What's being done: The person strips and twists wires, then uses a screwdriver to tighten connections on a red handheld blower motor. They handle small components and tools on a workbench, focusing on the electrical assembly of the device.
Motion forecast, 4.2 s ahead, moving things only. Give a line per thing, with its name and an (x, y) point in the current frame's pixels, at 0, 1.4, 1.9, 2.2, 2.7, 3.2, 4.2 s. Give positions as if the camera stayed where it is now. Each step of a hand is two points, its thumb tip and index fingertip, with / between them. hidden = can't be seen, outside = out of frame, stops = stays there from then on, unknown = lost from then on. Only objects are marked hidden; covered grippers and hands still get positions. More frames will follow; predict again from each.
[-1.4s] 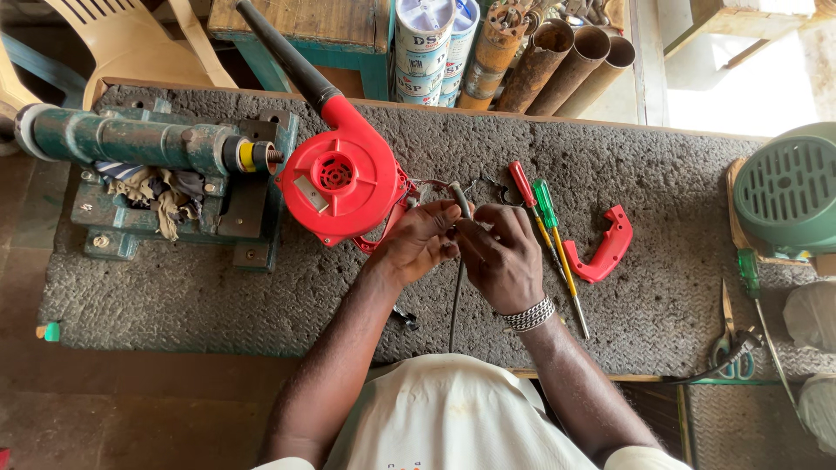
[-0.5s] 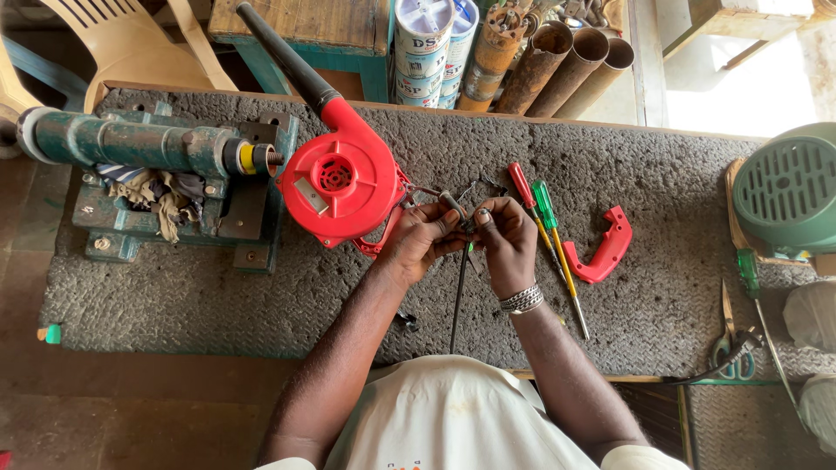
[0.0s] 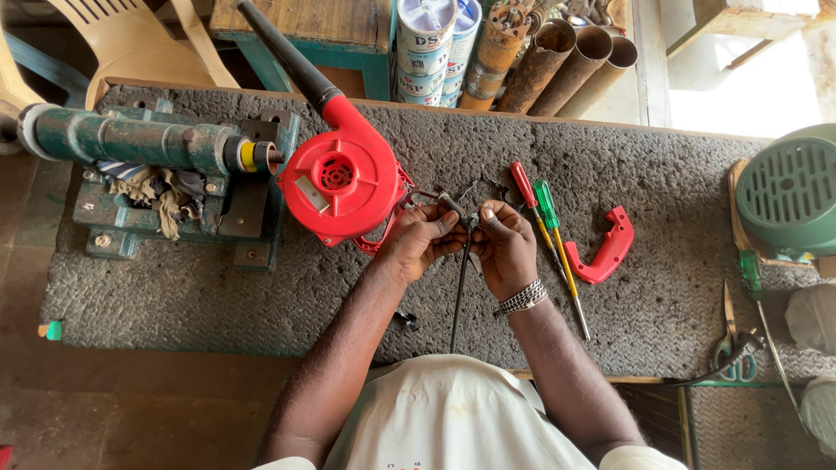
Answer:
right hand: (487, 208)/(483, 208) (498, 227)/(492, 219) (481, 226)/(477, 224) (480, 230)/(480, 209) (487, 225)/(485, 210) (487, 215)/(488, 201) (500, 225)/(487, 207)

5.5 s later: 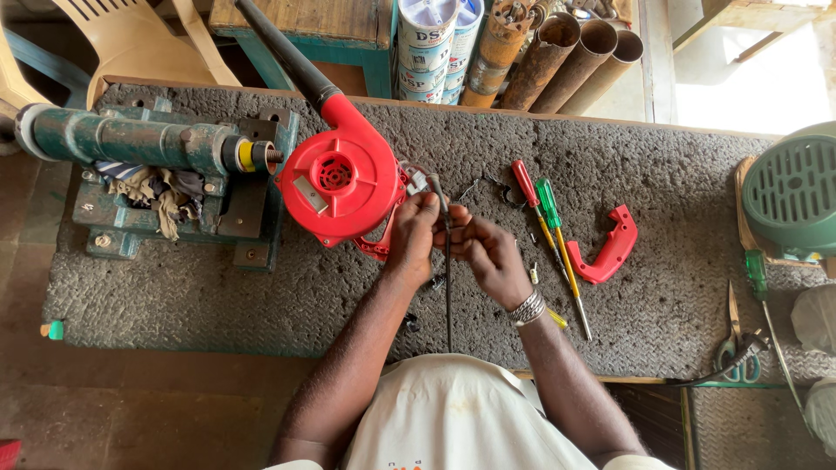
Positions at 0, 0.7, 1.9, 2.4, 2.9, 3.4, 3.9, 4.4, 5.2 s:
grey rubber cord sleeve: (438, 192) (440, 192) (441, 191) (441, 192) (442, 185) (451, 186) (451, 195) (452, 203) (457, 223)
left hand: (431, 198)/(445, 204) (433, 198)/(446, 196) (435, 199)/(449, 192) (423, 191)/(444, 194) (427, 192)/(432, 188) (433, 168)/(447, 168) stops
right hand: (472, 242)/(451, 236) (476, 232)/(476, 222) (476, 222)/(474, 206) (485, 209)/(475, 204) (449, 197)/(455, 187) (461, 189)/(449, 199) (463, 201)/(449, 210) (460, 216)/(449, 221) (461, 233)/(446, 240)

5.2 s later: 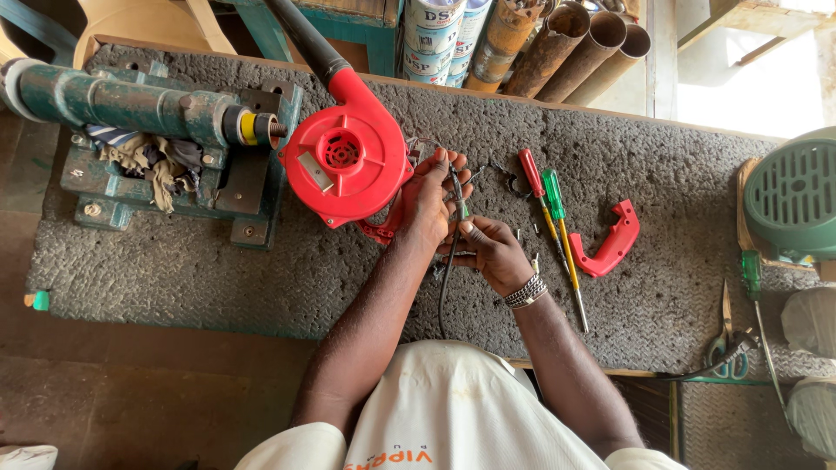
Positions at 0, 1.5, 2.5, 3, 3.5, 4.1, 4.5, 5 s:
black power cord: (452, 248) (450, 240) (447, 244) (444, 245) (435, 240) (454, 232) (463, 241) (472, 243)
grey rubber cord sleeve: (462, 211) (447, 276) (443, 323) (445, 334) (440, 334) (436, 330) (442, 326) (447, 323)
left hand: (443, 155)/(450, 155) (450, 175)/(462, 184) (445, 175)/(457, 184) (441, 207)/(454, 188) (451, 211)/(448, 196) (437, 196)/(441, 193) (453, 205)/(455, 196) (445, 209)/(449, 190)
right hand: (467, 222)/(450, 228) (451, 262)/(449, 266) (441, 333)/(452, 330) (486, 222)/(473, 224) (462, 183)/(457, 181) (469, 198)/(465, 191) (469, 236)/(473, 221) (467, 235)/(478, 225)

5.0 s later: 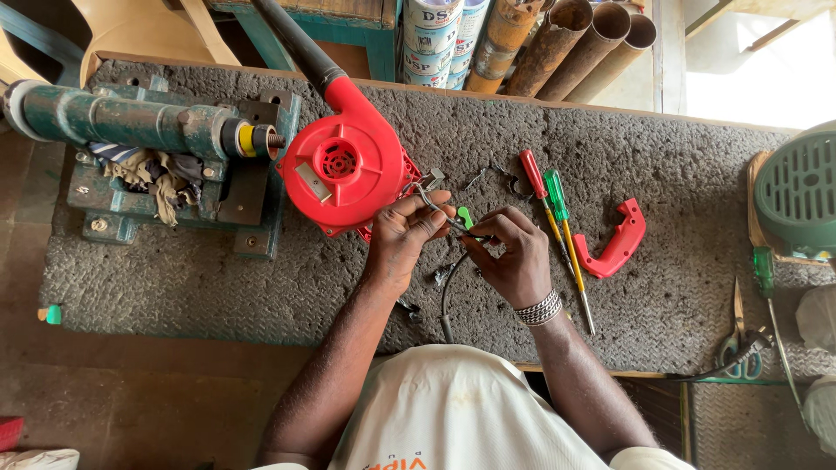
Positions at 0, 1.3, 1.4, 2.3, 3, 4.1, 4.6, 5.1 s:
black power cord: (470, 248) (453, 248) (452, 248) (466, 233) (469, 275) (450, 267) (475, 254) (486, 251)
left hand: (442, 215)/(447, 195) (451, 201)/(444, 200) (451, 200)/(444, 200) (449, 207)/(451, 202) (451, 272)/(458, 267) (444, 223)/(441, 222) (451, 214)/(453, 207) (446, 222)/(450, 213)
right hand: (465, 241)/(475, 230) (457, 230)/(457, 224) (450, 234)/(452, 224) (473, 189)/(459, 199) (464, 266)/(454, 277) (458, 265)/(456, 258) (495, 225)/(489, 212) (469, 231)/(440, 242)

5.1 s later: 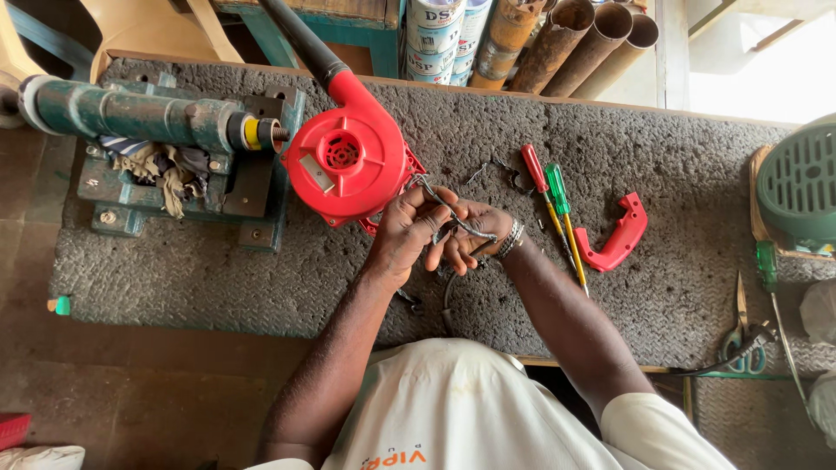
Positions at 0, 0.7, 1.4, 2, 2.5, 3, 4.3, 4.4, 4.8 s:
black power cord: (486, 240) (478, 240) (461, 260) (459, 263) (467, 247) (483, 251) (459, 243) (461, 248) (467, 238)
left hand: (446, 211)/(450, 202) (441, 211)/(434, 202) (449, 206)/(439, 202) (459, 208)/(445, 206) (452, 199)/(441, 197) (451, 208)/(447, 195) (463, 221)/(459, 211) (456, 220)/(457, 213) (454, 209)/(456, 210)
right hand: (469, 220)/(440, 232) (458, 211)/(458, 209) (468, 223)/(468, 218) (464, 249)/(460, 250) (443, 294)/(435, 291) (464, 216)/(443, 241) (480, 214)/(482, 212) (483, 212)/(485, 209) (462, 261)/(459, 250)

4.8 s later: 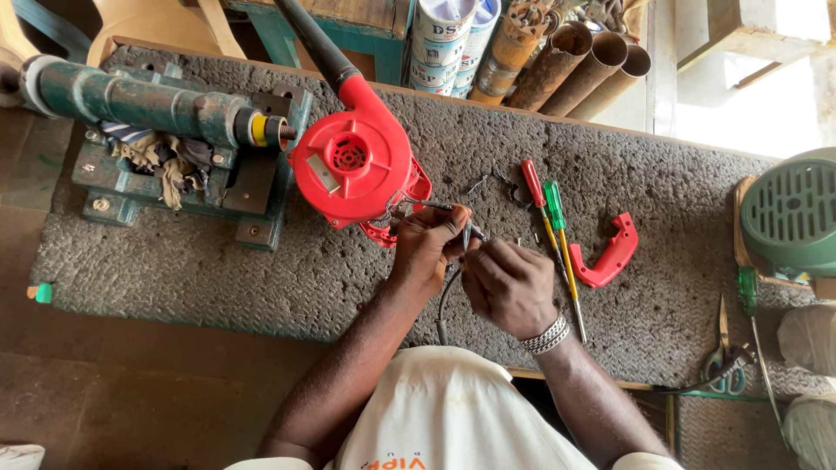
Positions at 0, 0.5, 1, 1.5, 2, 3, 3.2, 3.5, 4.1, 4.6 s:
left hand: (461, 215)/(462, 216) (456, 205)/(458, 209) (456, 211)/(465, 217) (453, 213)/(465, 212) (453, 203)/(456, 208) (461, 203)/(462, 189) (462, 203)/(463, 190) (472, 218)/(480, 215) (476, 207)/(475, 215) (479, 210)/(482, 217)
right hand: (468, 264)/(467, 253) (443, 326)/(449, 309) (477, 242)/(447, 247) (474, 231)/(466, 234) (500, 223)/(500, 222) (483, 234)/(447, 227) (488, 234)/(458, 233) (483, 230)/(477, 235) (489, 252)/(492, 250) (460, 299)/(460, 299)

